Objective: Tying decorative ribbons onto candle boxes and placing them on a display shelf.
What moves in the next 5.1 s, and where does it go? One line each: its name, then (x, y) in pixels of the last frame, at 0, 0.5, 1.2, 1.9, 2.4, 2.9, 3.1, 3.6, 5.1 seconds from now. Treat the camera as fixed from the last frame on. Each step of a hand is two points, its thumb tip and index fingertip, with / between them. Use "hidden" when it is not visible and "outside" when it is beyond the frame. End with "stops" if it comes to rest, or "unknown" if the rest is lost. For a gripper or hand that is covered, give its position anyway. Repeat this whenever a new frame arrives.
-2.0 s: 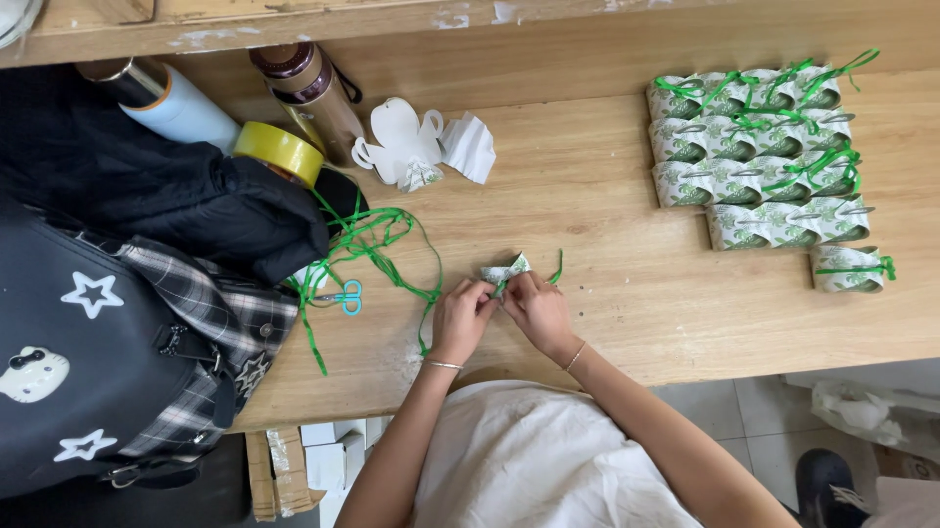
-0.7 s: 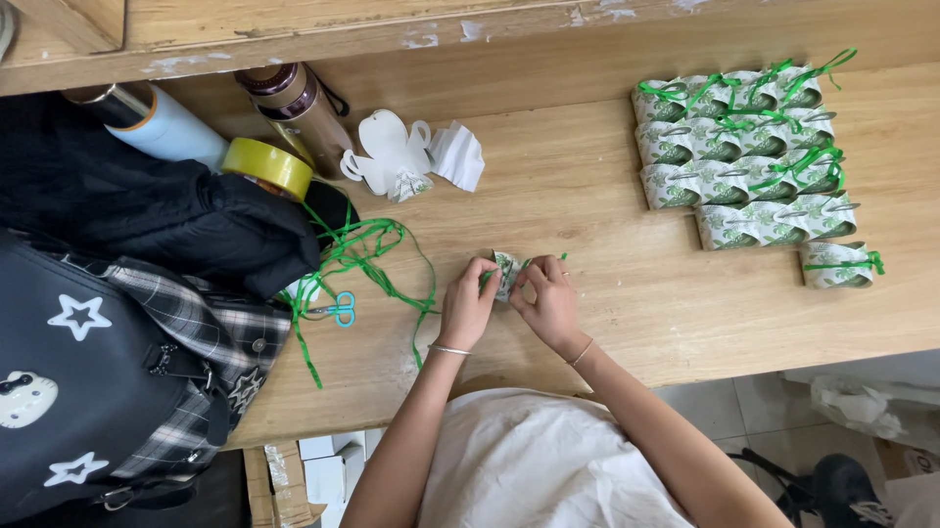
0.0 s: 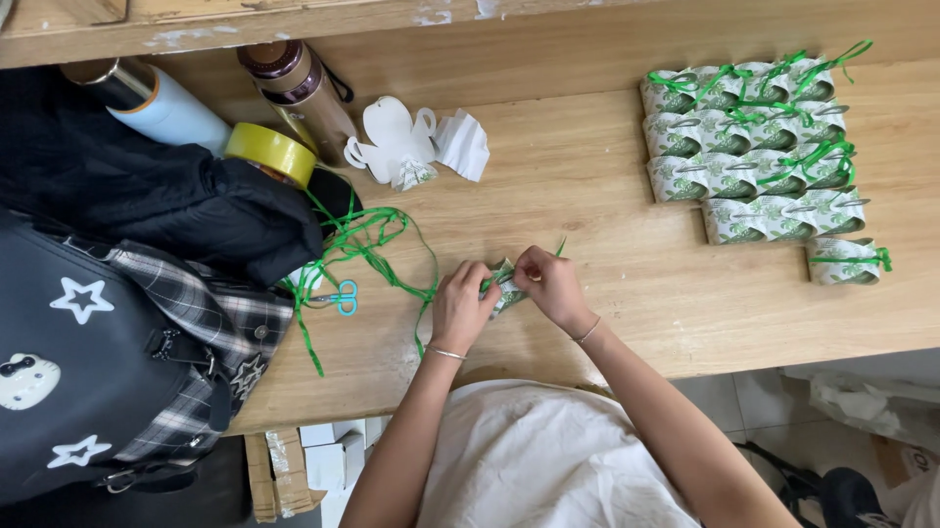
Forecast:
green satin ribbon: (501, 277) (505, 269) (507, 271) (507, 273) (511, 271) (512, 261) (508, 260) (510, 256) (508, 270)
left hand: (496, 283)/(487, 277) (500, 274)/(493, 272) (497, 279)/(490, 275) (495, 276)/(490, 278) (480, 268)/(491, 265) (502, 268)/(502, 261) (503, 267)/(499, 262) (503, 267)/(503, 257) (508, 268)/(499, 267)
right hand: (518, 275)/(522, 269) (523, 279)/(528, 275) (528, 283)/(526, 271) (534, 283)/(536, 285) (552, 257)/(541, 263) (528, 257)/(519, 253) (522, 260)/(514, 256) (521, 258)/(512, 252) (520, 260)/(512, 263)

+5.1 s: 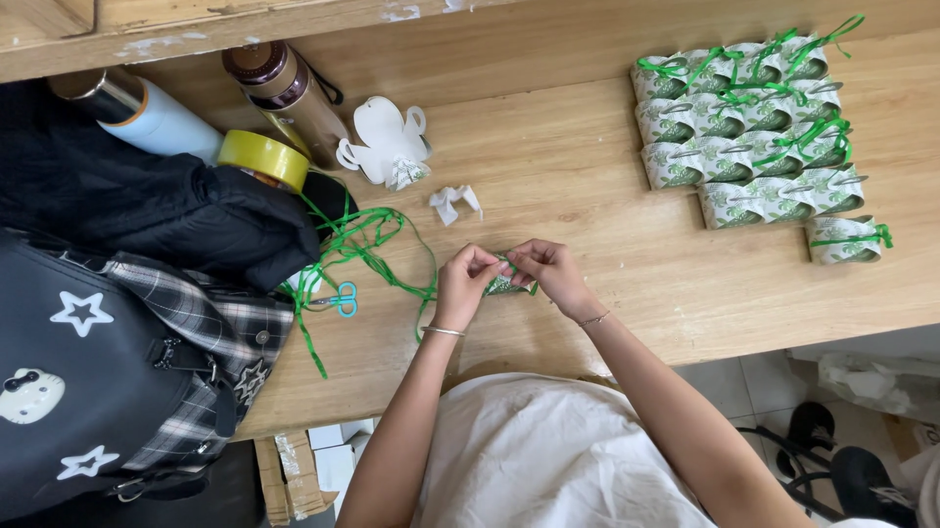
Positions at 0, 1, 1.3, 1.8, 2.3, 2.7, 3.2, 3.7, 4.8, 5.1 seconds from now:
left hand: (504, 264)/(496, 263) (502, 268)/(501, 257) (501, 270)/(504, 261) (501, 275)/(505, 269) (504, 272)/(499, 259) (504, 270)/(507, 263) (503, 276)/(503, 268) (483, 278)/(482, 272) (487, 264)/(483, 264) (485, 265)/(484, 266)
right hand: (515, 255)/(508, 259) (514, 254)/(509, 255) (514, 254)/(509, 255) (514, 259)/(509, 257) (513, 259)/(508, 258) (523, 258)/(517, 253) (524, 264)/(523, 247) (541, 262)/(542, 247) (525, 283)/(525, 281) (502, 285)/(503, 293)

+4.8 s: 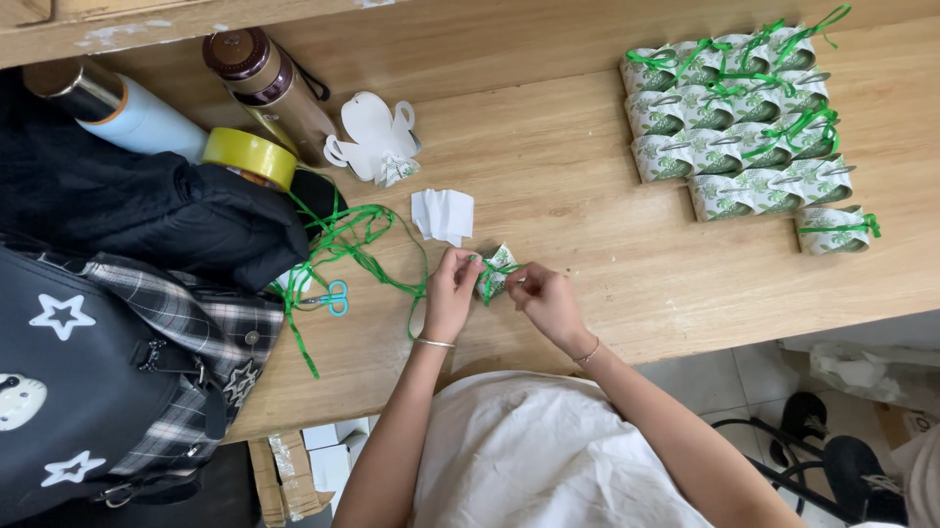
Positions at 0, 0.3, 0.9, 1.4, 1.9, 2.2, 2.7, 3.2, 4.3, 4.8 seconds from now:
left hand: (479, 259)/(475, 260) (478, 261)/(476, 262) (491, 271)/(487, 270) (496, 276)/(484, 258) (504, 267)/(495, 263) (501, 267)/(494, 264) (501, 268)/(495, 264) (494, 280)/(488, 265) (480, 271)/(470, 250) (469, 254)/(477, 248)
right hand: (518, 279)/(517, 276) (495, 281)/(496, 288) (494, 290)/(492, 289) (500, 283)/(503, 291) (510, 276)/(518, 285) (517, 271)/(523, 279) (521, 265)/(528, 271) (506, 282)/(514, 262) (515, 271)/(514, 248) (529, 275)/(523, 255)

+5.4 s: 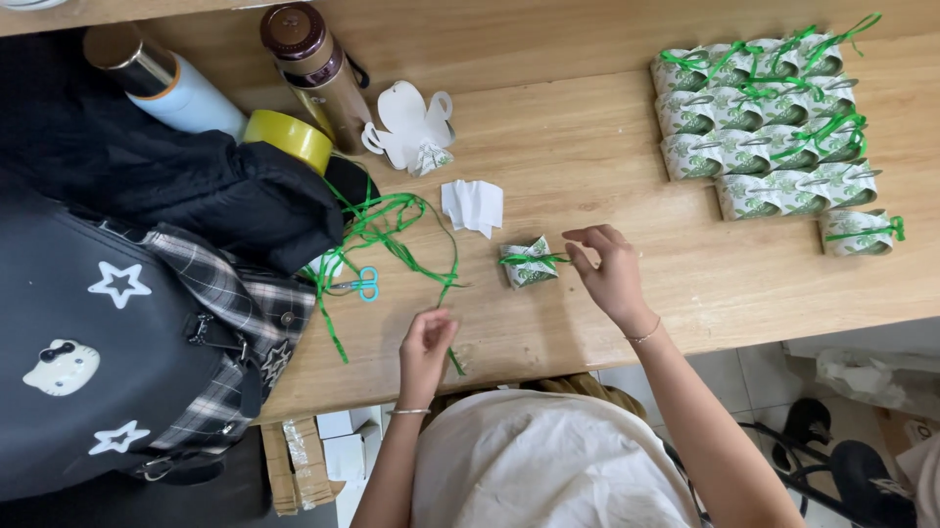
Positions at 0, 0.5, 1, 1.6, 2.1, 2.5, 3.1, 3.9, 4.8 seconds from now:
green and white leaf-print candle box: (527, 264) (516, 275) (526, 263) (528, 263) (483, 307) (354, 504) outside outside outside
green satin ribbon: (530, 260) (507, 263) (521, 261) (529, 258) (466, 279) (328, 457) outside outside outside
left hand: (453, 323)/(448, 312) (508, 266)/(501, 259) (505, 271)/(498, 270) (528, 348)/(522, 357) (461, 369)/(452, 360) outside outside outside outside
right hand: (573, 244)/(570, 235) (517, 265)/(518, 255) (528, 249)/(519, 249) (548, 267)/(538, 250) (492, 276)/(487, 276) (353, 442)/(350, 439) outside outside outside

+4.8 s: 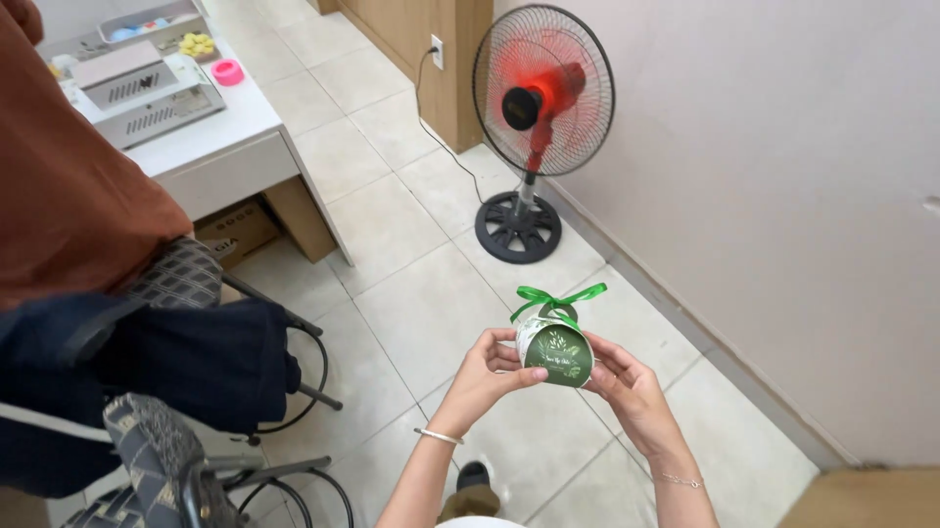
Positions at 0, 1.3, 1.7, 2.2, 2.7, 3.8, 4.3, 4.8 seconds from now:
green and white leaf-print candle box: (555, 349) (438, 59) outside outside outside outside outside outside
green satin ribbon: (554, 301) (425, 38) outside outside outside outside outside outside
left hand: (544, 381)/(521, 342) (427, 56)/(418, 69) outside/(350, 6) outside outside outside outside outside
right hand: (595, 368)/(581, 341) (459, 55)/(449, 54) outside outside outside outside outside outside

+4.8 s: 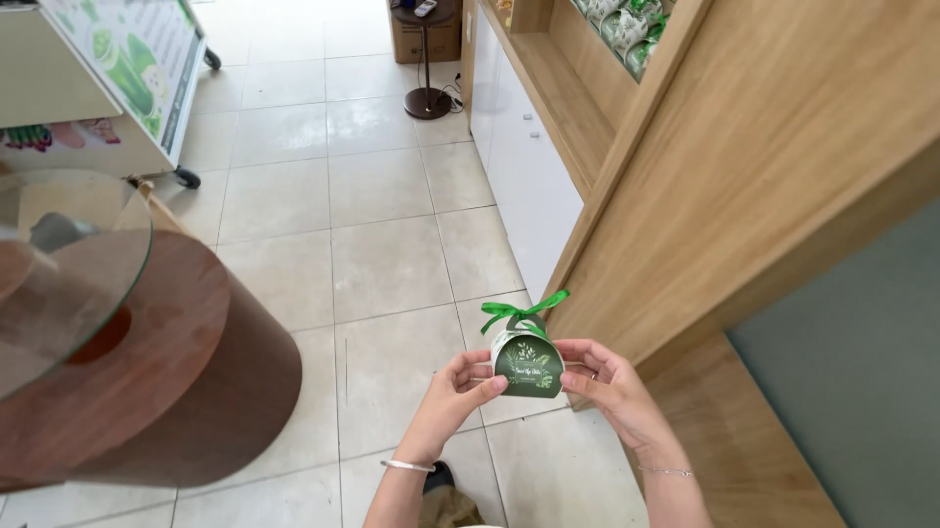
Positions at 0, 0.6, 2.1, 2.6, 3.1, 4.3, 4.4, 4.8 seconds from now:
green and white leaf-print candle box: (526, 361) (480, 179) (486, 14) (521, 12) (535, 23) stops
green satin ribbon: (520, 312) (478, 141) outside outside hidden (541, 5) stops
left hand: (501, 379)/(492, 355) (459, 178)/(459, 180) unknown
right hand: (560, 375)/(551, 347) (499, 179)/(499, 173) (491, 17)/(505, 17) (520, 19)/(537, 14) (532, 28)/(547, 30) (520, 36)/(542, 36) (512, 47)/(533, 48) (491, 53)/(502, 61)

